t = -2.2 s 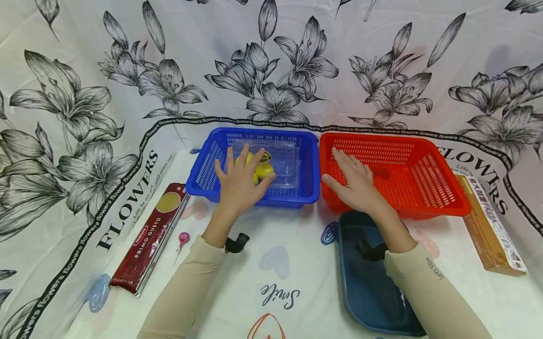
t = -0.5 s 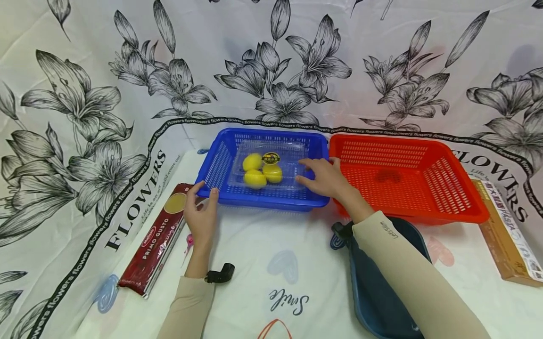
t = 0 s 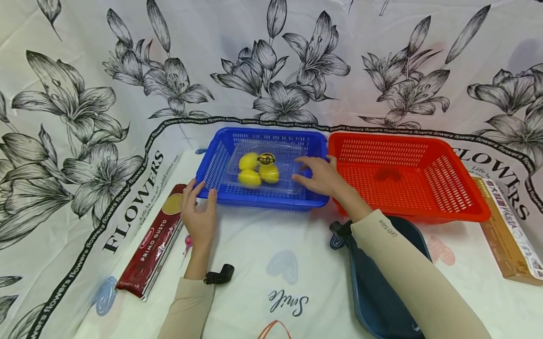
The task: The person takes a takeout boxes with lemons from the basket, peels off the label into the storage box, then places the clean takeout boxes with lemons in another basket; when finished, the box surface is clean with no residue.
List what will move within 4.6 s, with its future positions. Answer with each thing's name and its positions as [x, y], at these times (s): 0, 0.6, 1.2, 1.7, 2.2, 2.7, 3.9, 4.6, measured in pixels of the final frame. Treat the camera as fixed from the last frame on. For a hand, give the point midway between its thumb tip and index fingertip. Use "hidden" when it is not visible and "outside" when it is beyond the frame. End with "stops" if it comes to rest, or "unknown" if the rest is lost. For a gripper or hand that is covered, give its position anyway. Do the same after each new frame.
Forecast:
clear plastic takeout box with lemons: [266, 168] [267, 167] [269, 166] [278, 163] [284, 157] [295, 160] [303, 242] [295, 252]
round black and gold label: [266, 158] [265, 158] [268, 159] [275, 156] [282, 148] [297, 150] [302, 236] [292, 246]
right hand: [289, 168] [284, 159] [290, 157] [298, 154] [310, 150] [332, 155] [344, 240] [326, 252]

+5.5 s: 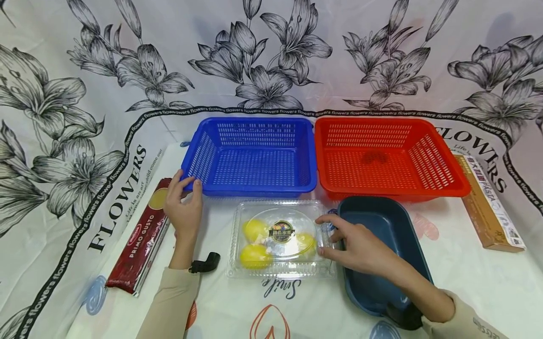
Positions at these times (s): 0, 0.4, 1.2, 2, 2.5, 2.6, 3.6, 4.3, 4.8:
left hand: [188, 180] [184, 174] [254, 227] stops
right hand: [312, 240] [317, 222] [297, 203] [277, 221] [267, 233] [266, 234] [268, 236] stops

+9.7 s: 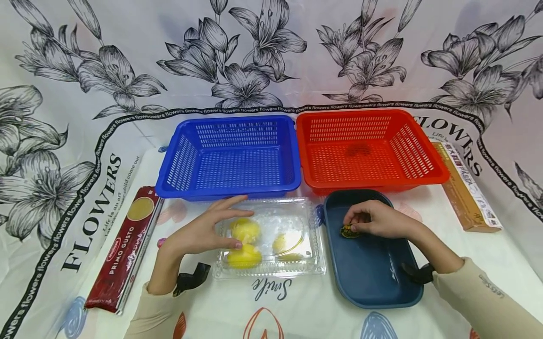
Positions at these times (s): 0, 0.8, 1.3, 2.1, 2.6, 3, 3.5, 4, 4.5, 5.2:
clear plastic takeout box with lemons: [270, 238] [270, 238] [270, 238] [270, 238] [270, 238] [271, 243] [267, 248] [266, 252] [286, 218] [362, 135]
left hand: [241, 231] [240, 231] [238, 231] [217, 225] [226, 225] [230, 224] [228, 228] [222, 227] [237, 187] [313, 123]
right hand: [345, 229] [341, 225] [357, 211] [423, 157] [424, 158] [425, 161] stops

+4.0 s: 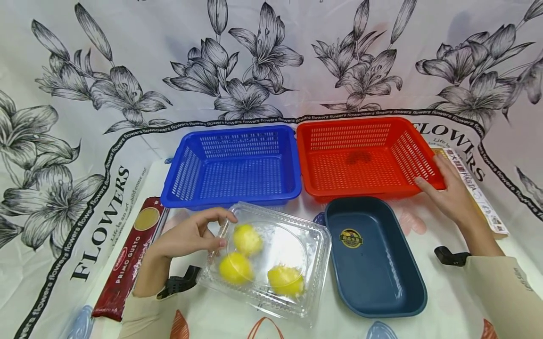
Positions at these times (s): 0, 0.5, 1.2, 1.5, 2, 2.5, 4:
clear plastic takeout box with lemons: [266, 259] [286, 224] [359, 142] [362, 145] [365, 153] [366, 159] [362, 159]
left hand: [223, 234] [237, 195] [309, 132] [326, 133] [336, 141] [340, 144] [330, 145]

